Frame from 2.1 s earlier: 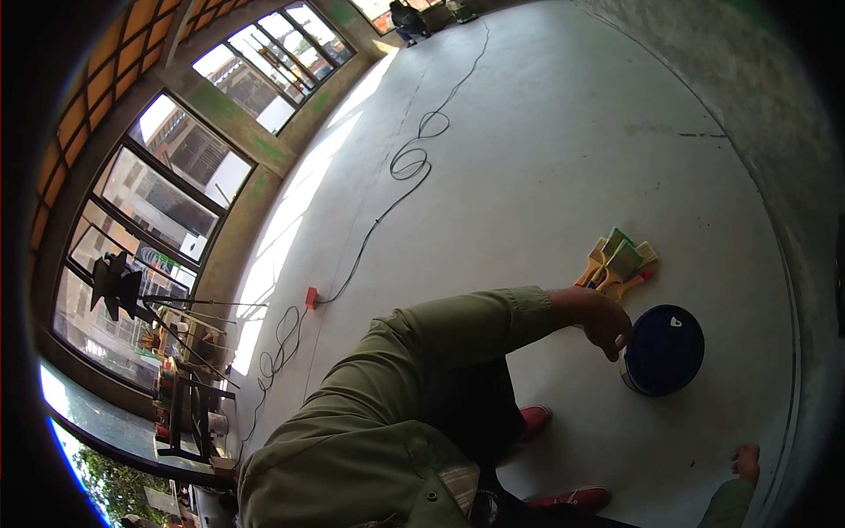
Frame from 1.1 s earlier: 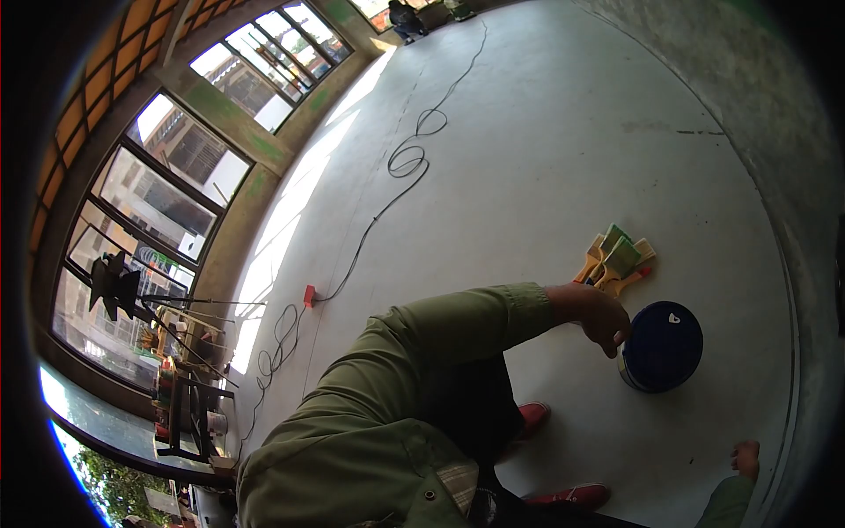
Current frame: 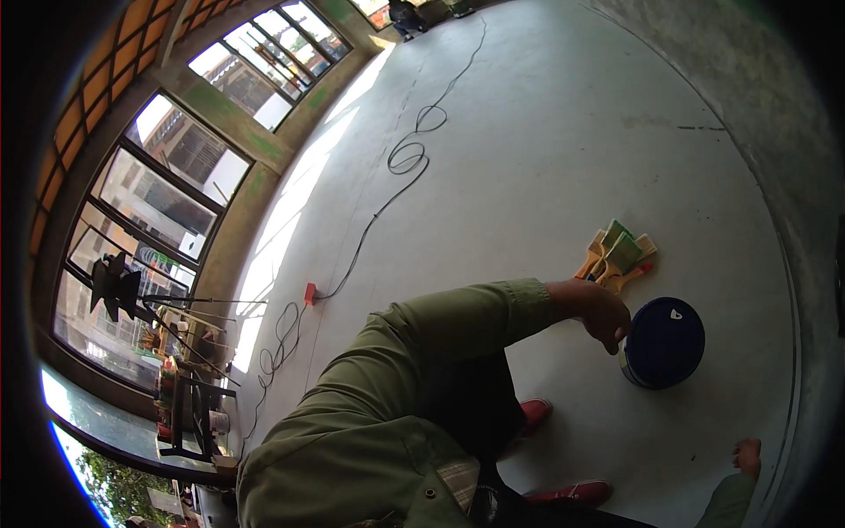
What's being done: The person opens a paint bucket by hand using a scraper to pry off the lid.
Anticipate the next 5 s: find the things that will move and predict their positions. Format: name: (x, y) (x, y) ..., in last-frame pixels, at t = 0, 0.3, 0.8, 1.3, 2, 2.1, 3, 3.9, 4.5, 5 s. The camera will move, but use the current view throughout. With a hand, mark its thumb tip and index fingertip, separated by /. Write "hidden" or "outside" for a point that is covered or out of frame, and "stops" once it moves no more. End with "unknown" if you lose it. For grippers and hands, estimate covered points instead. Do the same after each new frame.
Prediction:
left hand: (614, 354)/(609, 340) (613, 354)/(608, 340) (614, 353)/(608, 340) (644, 381)/(682, 330) (651, 391)/(684, 332) (652, 391)/(684, 332) (654, 388)/(684, 336) (654, 387)/(683, 335) (654, 387)/(684, 334) (661, 376)/(684, 325)
right hand: (740, 443)/(738, 445) (740, 443)/(738, 444) (740, 442)/(738, 444) (737, 433)/(734, 436) (735, 426)/(734, 430) (739, 413)/(738, 418) (706, 326)/(705, 323) (699, 327)/(703, 318) (700, 323)/(705, 316) (702, 314)/(705, 307)

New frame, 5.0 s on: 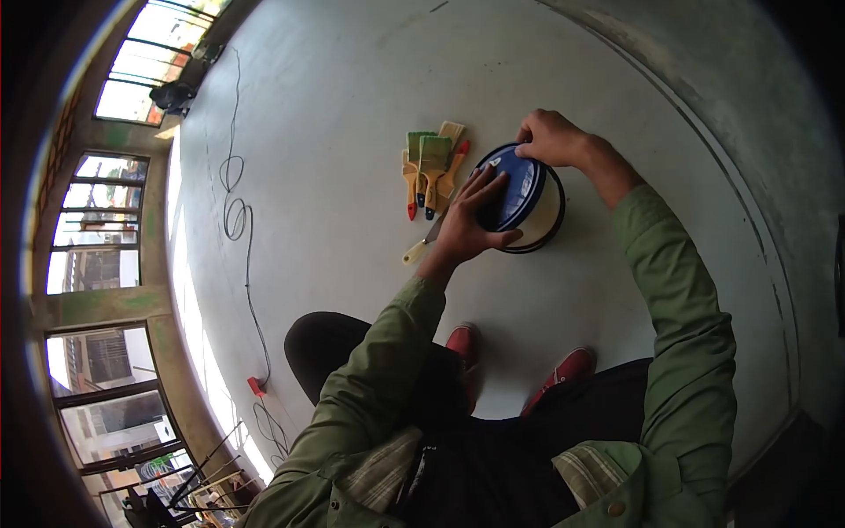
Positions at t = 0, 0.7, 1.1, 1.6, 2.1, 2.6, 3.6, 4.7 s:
dark blue round bucket lid: (504, 190) (480, 167) (478, 163) (486, 170) (483, 165) (479, 168) (503, 167) (517, 164)
left hand: (519, 237)/(506, 175) (481, 207)/(480, 162) (470, 198)/(475, 164) (486, 214)/(483, 167) (455, 201)/(476, 174) (441, 185)/(470, 163) (472, 187)/(489, 157) (499, 194)/(494, 167)
right hand: (521, 151)/(524, 142) (495, 107)/(504, 128) (496, 104)/(503, 125) (497, 114)/(513, 134) (498, 99)/(510, 115) (493, 112)/(500, 118) (528, 133)/(536, 127) (549, 146)/(554, 129)

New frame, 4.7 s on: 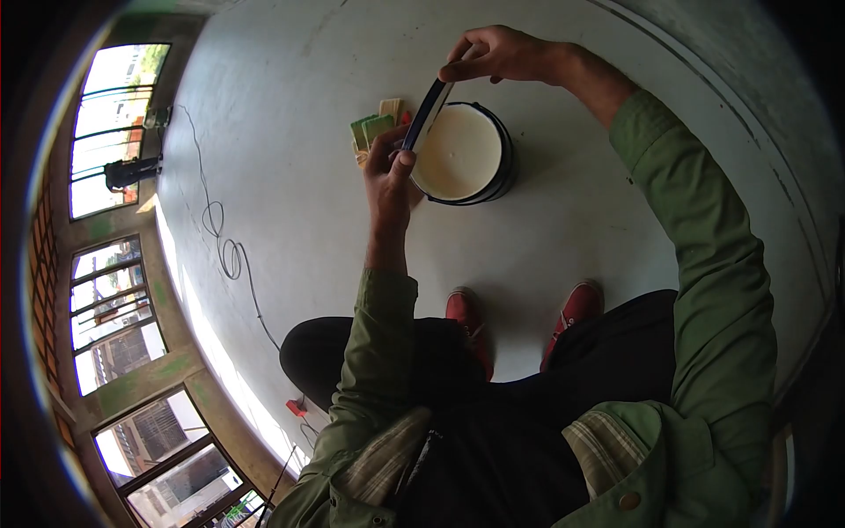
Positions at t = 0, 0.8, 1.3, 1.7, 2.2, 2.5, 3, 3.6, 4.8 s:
dark blue round bucket lid: (426, 115) (431, 114) (431, 122) (412, 134) (421, 136) (418, 142) (408, 145) (402, 154) (470, 114)
left hand: (404, 152)/(408, 127) (398, 143)/(398, 133) (389, 157)/(386, 147) (358, 176)/(357, 168) (370, 176)/(367, 165) (367, 177)/(366, 165) (358, 168)/(363, 152) (322, 156)/(331, 147) (351, 156)/(358, 153)
right hand: (445, 84)/(459, 66) (456, 79)/(461, 65) (477, 78)/(464, 75) (473, 99)/(459, 89) (472, 123)/(462, 112) (483, 121)/(471, 111) (472, 135)/(464, 123) (466, 150)/(456, 137) (525, 105)/(515, 100)

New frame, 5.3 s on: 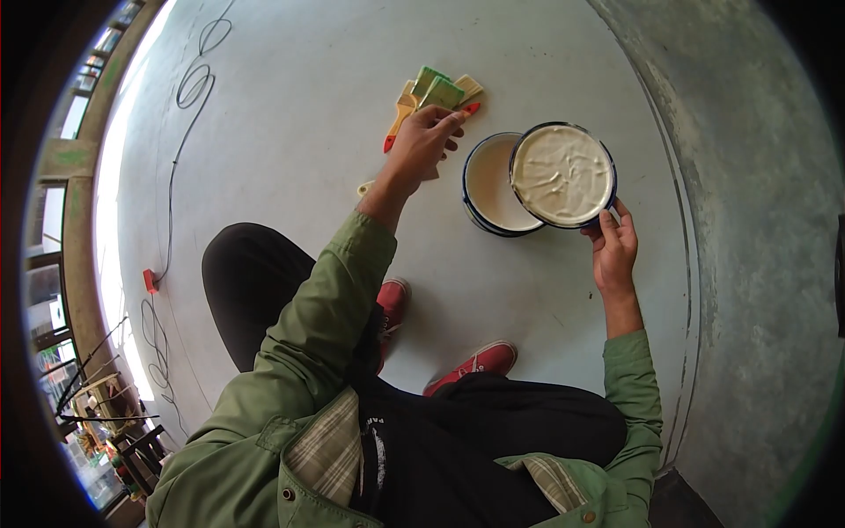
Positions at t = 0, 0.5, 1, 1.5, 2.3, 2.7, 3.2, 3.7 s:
dark blue round bucket lid: (562, 176) (570, 184) (584, 171) (523, 179) stops
left hand: (461, 114)/(461, 124) (451, 117)/(452, 126) (454, 123)/(454, 133) (445, 115)/(447, 123) (457, 138)/(457, 142) (465, 147)/(461, 149) (467, 160)/(462, 155) (466, 160)/(464, 153)
right hand: (606, 211)/(607, 196) (609, 223)/(607, 207) (621, 218)/(618, 204) (560, 235)/(563, 223) (539, 235)/(538, 241) (540, 233)/(537, 238) (544, 233)/(536, 226) (542, 224)/(543, 204)

